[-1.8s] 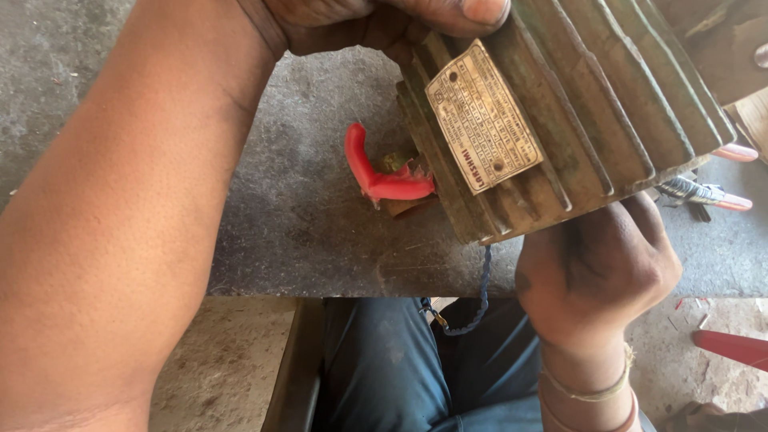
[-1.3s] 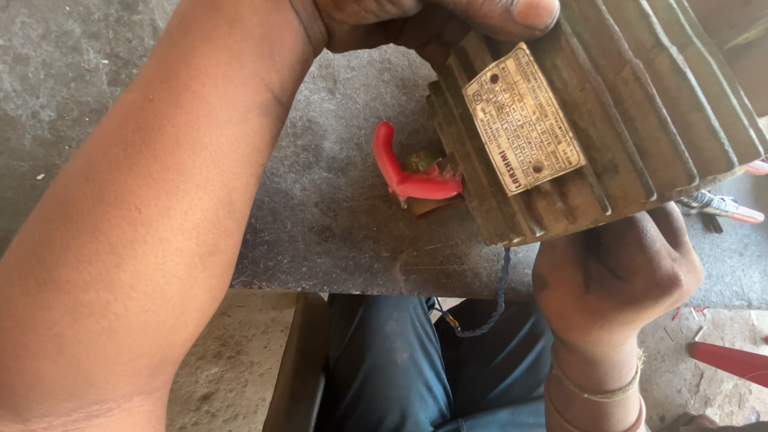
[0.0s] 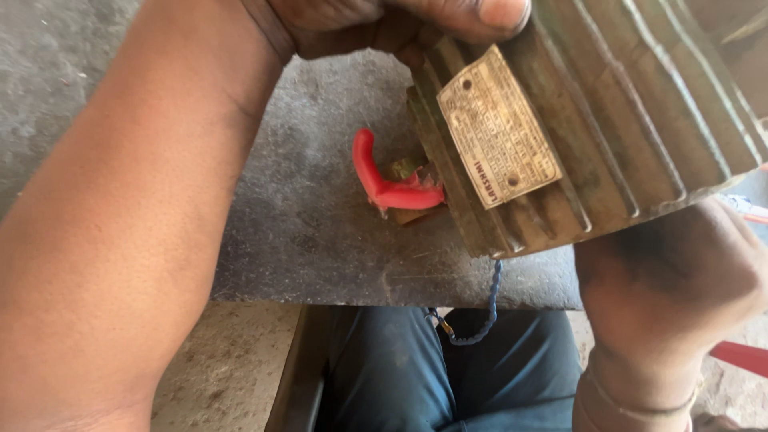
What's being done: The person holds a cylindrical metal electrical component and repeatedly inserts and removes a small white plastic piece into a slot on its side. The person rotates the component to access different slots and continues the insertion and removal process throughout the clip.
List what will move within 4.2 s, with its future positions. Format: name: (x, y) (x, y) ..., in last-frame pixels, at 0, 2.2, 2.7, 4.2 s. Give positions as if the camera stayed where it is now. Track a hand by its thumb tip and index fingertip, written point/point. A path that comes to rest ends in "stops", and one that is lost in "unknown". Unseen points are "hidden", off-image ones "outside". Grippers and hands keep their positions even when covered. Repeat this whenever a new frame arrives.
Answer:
right hand: (581, 209)/(612, 214) (602, 311)/(616, 297) (566, 212)/(581, 182) (596, 251)/(615, 251)

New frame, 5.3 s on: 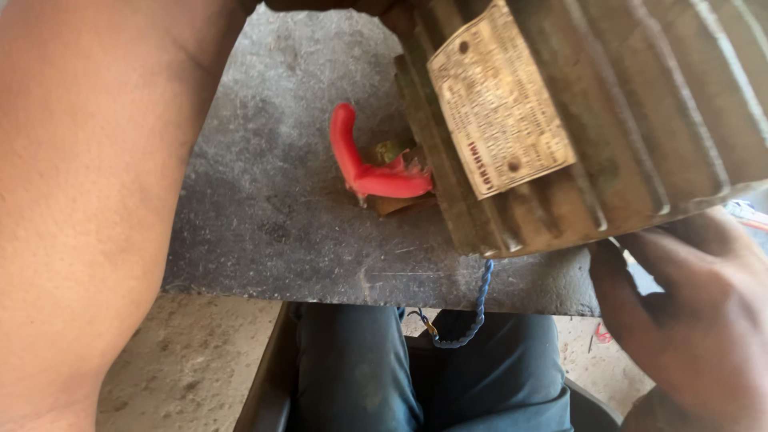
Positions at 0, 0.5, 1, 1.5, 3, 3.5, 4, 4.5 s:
finned metal motor housing: (582, 108) (576, 112) (587, 102) (603, 94) (597, 101) (586, 110) stops
small white plastic strip: (636, 243) (636, 243) hidden hidden hidden hidden hidden (629, 272)
left hand: (460, 33)/(430, 49) (509, 22)/(473, 47) outside outside (535, 4)/outside outside (512, 13)/(515, 19) (512, 19)/(522, 21)
right hand: (593, 245)/(592, 209) (566, 324)/(578, 305) (576, 213)/(601, 221) (589, 203)/(598, 173) (695, 239)/(729, 232) (586, 223)/(619, 194) (679, 258)/(691, 223) (638, 293)/(649, 263)

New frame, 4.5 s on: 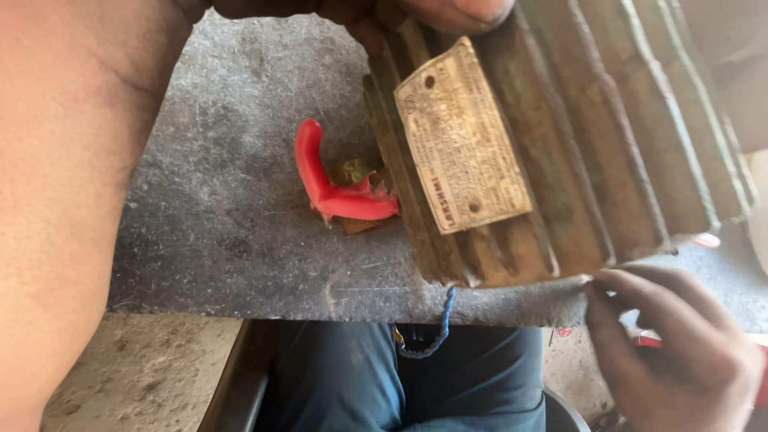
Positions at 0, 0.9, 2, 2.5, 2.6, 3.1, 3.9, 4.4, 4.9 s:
finned metal motor housing: (552, 132) (532, 92) hidden hidden hidden hidden (564, 109) (553, 107) hidden
small white plastic strip: (587, 280) (568, 251) hidden hidden hidden hidden hidden hidden hidden
small white plastic strip: hidden hidden hidden hidden hidden hidden (530, 279) (521, 319) hidden
left hand: (483, 43)/(494, 39) (475, 3)/outside unknown
right hand: (594, 299)/(605, 271) (555, 267)/(570, 271) (572, 218)/(583, 191) (589, 242)/(603, 242) (597, 244)/(608, 257) (619, 188)/(633, 219) (547, 297)/(539, 267) (540, 311)/(544, 301) (557, 189)/(598, 212)

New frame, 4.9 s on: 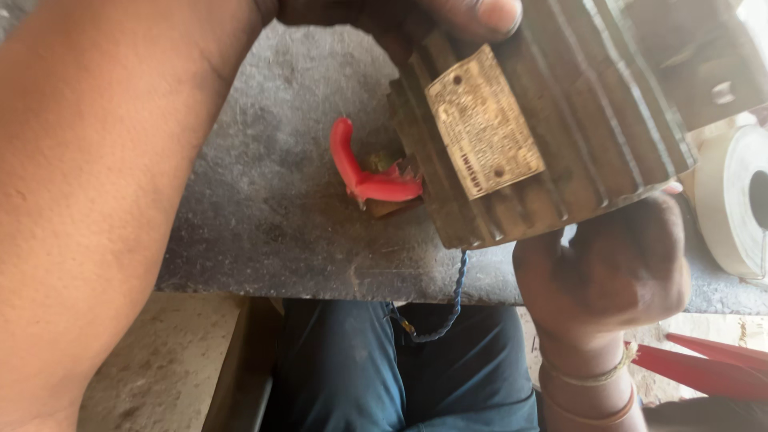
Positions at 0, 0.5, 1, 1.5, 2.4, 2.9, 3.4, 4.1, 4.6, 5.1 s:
small white plastic strip: hidden hidden hidden hidden hidden hidden (512, 280) (490, 265) (471, 253) (468, 252)
right hand: (540, 188)/(576, 207) (559, 220)/(565, 192) (594, 209)/(615, 182) (601, 250)/(647, 255) (557, 201)/(568, 207) (548, 241)/(563, 246) (529, 310)/(518, 276) (507, 247)/(517, 239) (492, 216)/(485, 208) (490, 204)/(475, 213)

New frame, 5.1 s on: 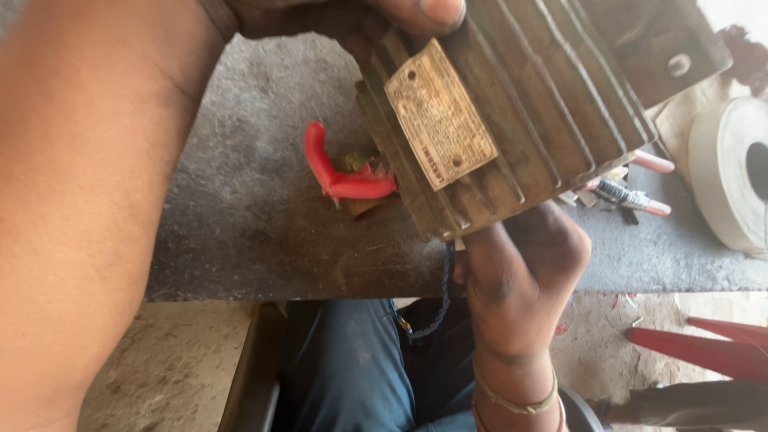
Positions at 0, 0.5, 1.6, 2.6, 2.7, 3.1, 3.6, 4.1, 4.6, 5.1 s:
finned metal motor housing: hidden (504, 100) (505, 108) (463, 110) (454, 108) (436, 112) (457, 117) (461, 113) (472, 110) (462, 114)
small white plastic strip: hidden hidden hidden (565, 226) (554, 237) (521, 239) (477, 242) (429, 245) stops
right hand: (476, 195)/(463, 206) (475, 202)/(468, 213) (499, 233)/(525, 202) (564, 243)/(577, 230) (550, 256)/(569, 233) (430, 231)/(441, 205) (436, 219)/(430, 199) (438, 203)/(434, 186) (434, 223)/(436, 189) (438, 270)/(428, 221)

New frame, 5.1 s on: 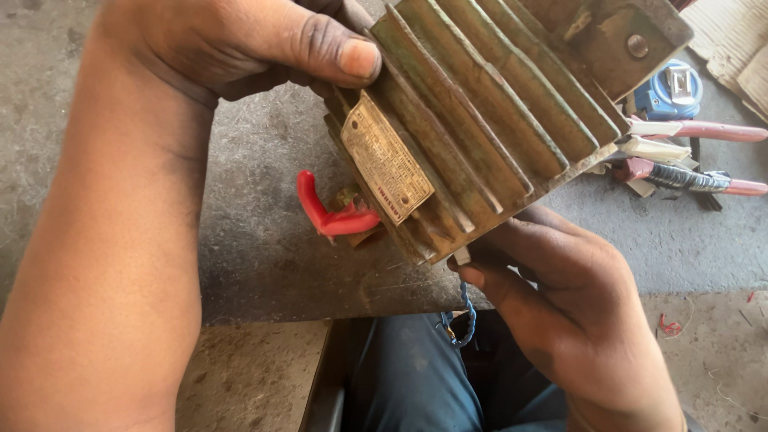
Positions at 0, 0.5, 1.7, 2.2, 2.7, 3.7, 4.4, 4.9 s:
finned metal motor housing: (474, 122) (478, 130) (458, 128) (457, 129) (446, 135) (399, 118) (407, 123) (480, 136)
left hand: (357, 60)/(353, 33) (361, 73)/(352, 30) (356, 76)/(351, 54) (354, 80)/(373, 32) (345, 89)/outside outside (486, 54)/(434, 5) outside
right hand: (472, 281)/(457, 232) (478, 251)/(471, 219) (460, 224)/(473, 203) (649, 200)/(673, 191) (666, 161)/(682, 129) (490, 160)/(465, 184) (459, 221)/(447, 233) (656, 174)/(651, 141)

